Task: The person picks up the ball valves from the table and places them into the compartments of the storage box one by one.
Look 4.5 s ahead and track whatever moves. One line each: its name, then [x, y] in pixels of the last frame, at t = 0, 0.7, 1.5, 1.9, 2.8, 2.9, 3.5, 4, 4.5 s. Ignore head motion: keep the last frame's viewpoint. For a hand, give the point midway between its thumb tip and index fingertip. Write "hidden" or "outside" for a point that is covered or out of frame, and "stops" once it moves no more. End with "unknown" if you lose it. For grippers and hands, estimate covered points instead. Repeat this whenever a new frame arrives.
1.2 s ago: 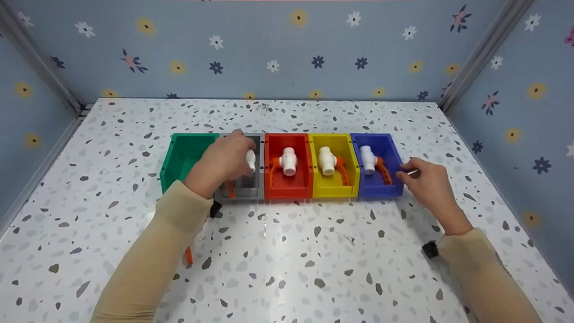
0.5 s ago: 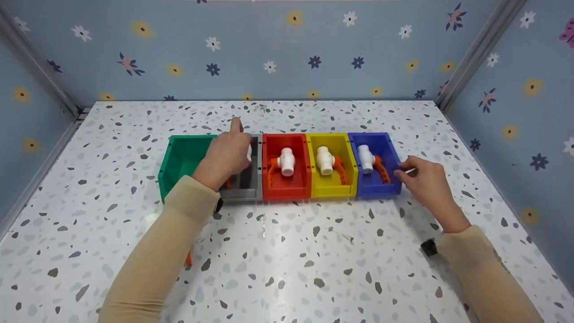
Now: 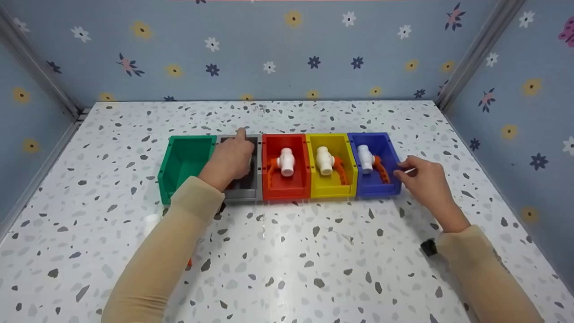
white ball valve with orange handle: [167, 238] [167, 238] [167, 238] [167, 238] [167, 238] [167, 238] [169, 237] [167, 238] [172, 226]
left hand: [243, 153] [244, 155] [243, 157] [222, 157] [171, 219] [169, 225] [167, 242] [165, 243] [168, 230]

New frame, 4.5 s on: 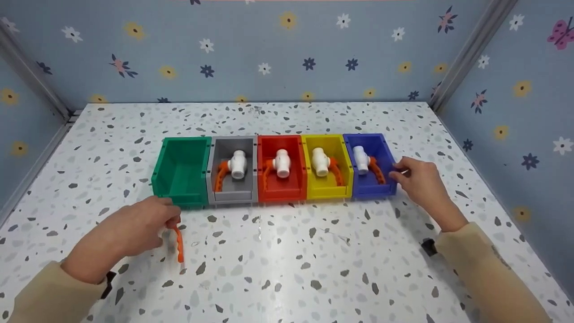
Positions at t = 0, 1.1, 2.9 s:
white ball valve with orange handle: [166, 229] [185, 181] [189, 171]
left hand: [162, 233] [178, 190] [183, 171]

